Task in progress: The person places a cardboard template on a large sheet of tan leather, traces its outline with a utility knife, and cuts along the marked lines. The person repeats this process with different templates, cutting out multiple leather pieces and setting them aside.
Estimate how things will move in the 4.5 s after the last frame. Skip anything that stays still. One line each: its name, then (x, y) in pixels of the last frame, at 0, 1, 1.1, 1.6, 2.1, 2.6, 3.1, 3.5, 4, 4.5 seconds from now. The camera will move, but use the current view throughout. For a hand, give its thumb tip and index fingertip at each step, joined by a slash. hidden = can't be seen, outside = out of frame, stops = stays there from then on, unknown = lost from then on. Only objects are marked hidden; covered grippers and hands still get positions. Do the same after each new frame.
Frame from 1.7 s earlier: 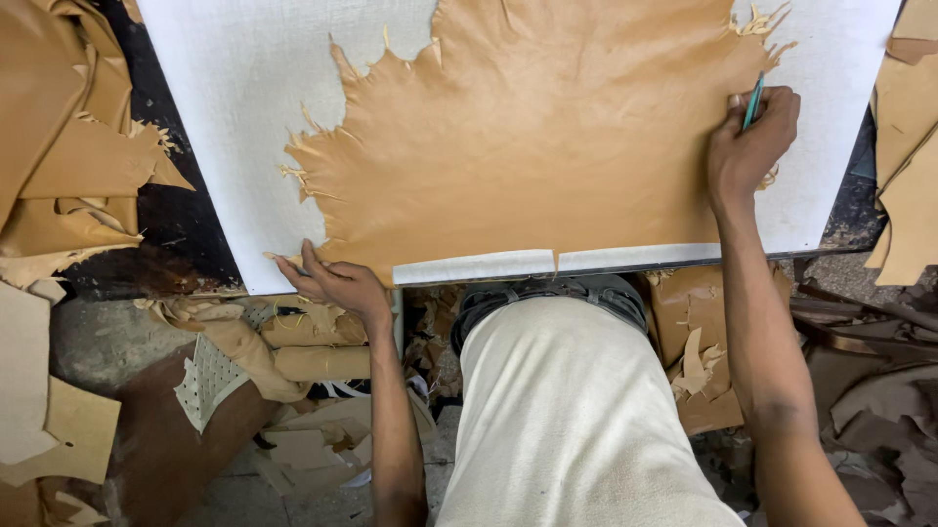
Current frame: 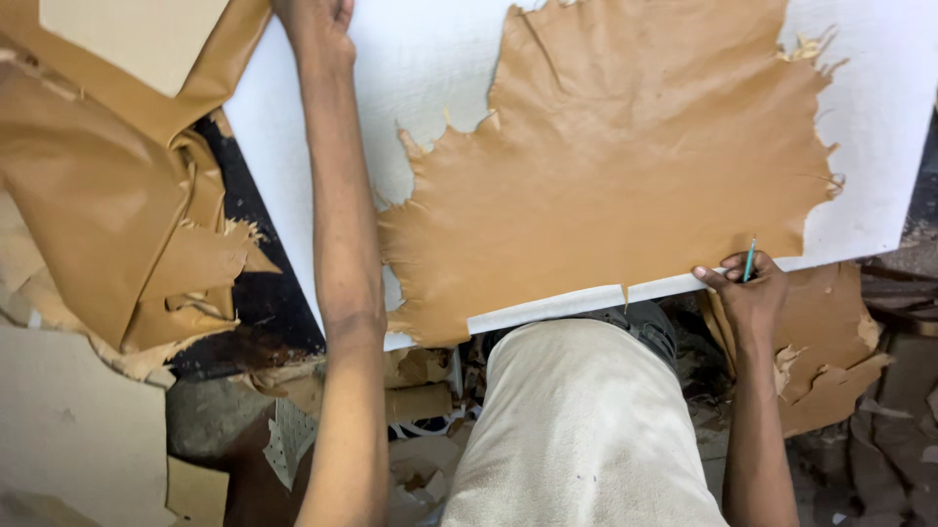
teal utility knife: (749, 261) (750, 256) (756, 261) (759, 253) (748, 252) (637, 283) (710, 210) (884, 226) (811, 277) (768, 259)
curved cardboard template with hole and red writing: hidden outside outside outside (573, 40) (513, 248) (544, 230) (660, 169) (709, 164) (717, 149)
left hand: outside outside outside outside (541, 216)/(508, 156) (580, 341)/(565, 319) (544, 313)/(512, 283) (626, 265)/(604, 227) (653, 251)/(640, 208) (653, 254)/(648, 218)
right hand: (701, 272)/(728, 271) (698, 271)/(723, 275) (699, 271)/(724, 276) (705, 266)/(731, 268) (711, 252)/(722, 255) (608, 299)/(606, 266) (688, 217)/(692, 191) (859, 226)/(864, 204) (781, 278)/(797, 249) (742, 266)/(763, 231)

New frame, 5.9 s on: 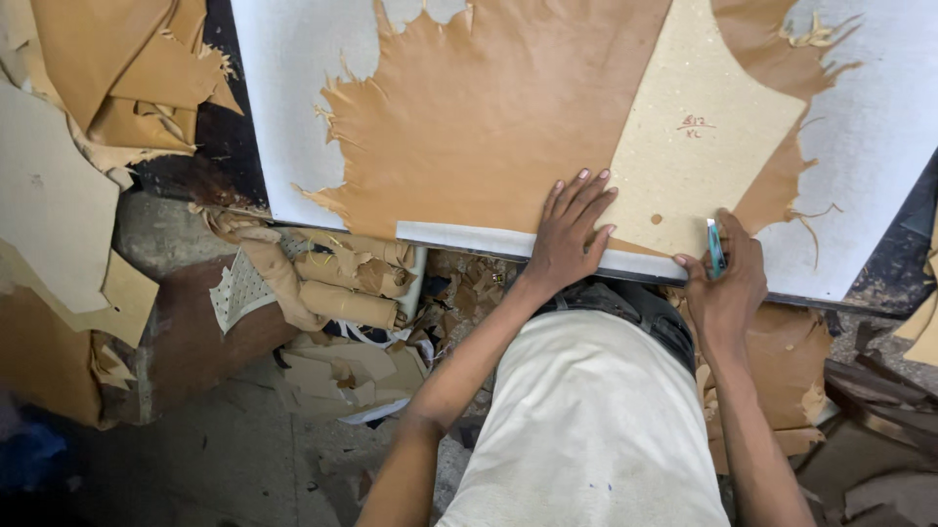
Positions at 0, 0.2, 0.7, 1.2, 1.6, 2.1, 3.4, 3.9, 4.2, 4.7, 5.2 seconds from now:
teal utility knife: (714, 247) (695, 237) (701, 238) (706, 238) (696, 228) (769, 262) (713, 221) (698, 231) (692, 230) (698, 211) (835, 159)
curved cardboard template with hole and red writing: (693, 135) (674, 128) (801, 170) (782, 155) (673, 115) (674, 196) (616, 154) (620, 164) (620, 165) (609, 157) (728, 99)
left hand: (607, 227)/(611, 191) (597, 222)/(598, 193) (640, 270)/(642, 274) (638, 256)/(640, 261) (594, 202)/(593, 187) (580, 226)/(591, 193) (502, 218)/(501, 209) (514, 227)/(506, 207) (513, 227)/(507, 208) (502, 224)/(494, 205) (509, 215)/(496, 192)
right hand: (678, 257)/(719, 219) (666, 252)/(698, 208) (685, 239)/(694, 234) (683, 238)/(706, 207) (670, 248)/(701, 203) (721, 258)/(763, 215) (694, 198)/(708, 194) (666, 226)/(681, 217) (668, 229)/(679, 217) (663, 221)/(680, 208) (817, 144)/(829, 131)

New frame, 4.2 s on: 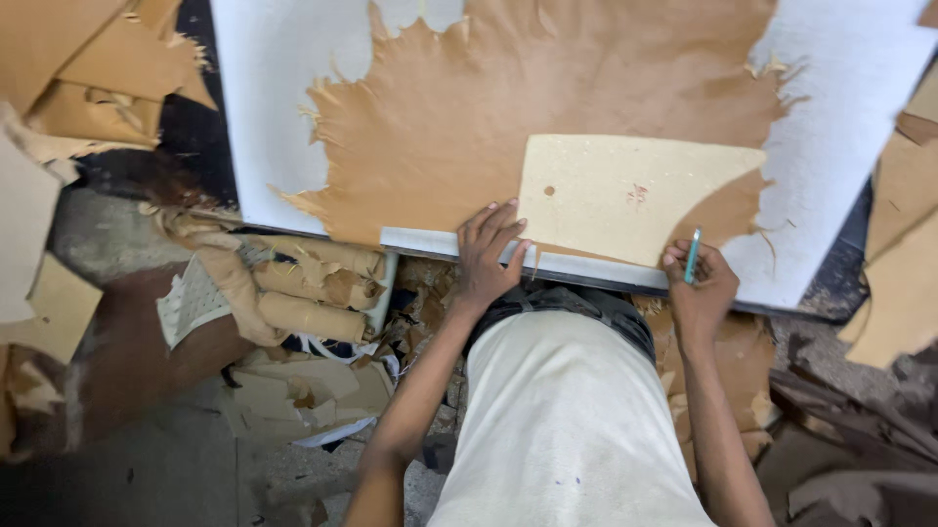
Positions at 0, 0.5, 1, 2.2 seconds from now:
teal utility knife: (692, 256) (695, 239) (821, 198) (729, 247)
curved cardboard template with hole and red writing: (630, 192) (622, 183) (727, 141) (608, 187)
left hand: (526, 244)/(521, 225) (518, 240)/(513, 221) (523, 232)/(513, 209) (512, 236)/(485, 215)
right hand: (669, 254)/(680, 243) (662, 247)/(679, 236) (805, 184)/(817, 174) (709, 237)/(708, 219)

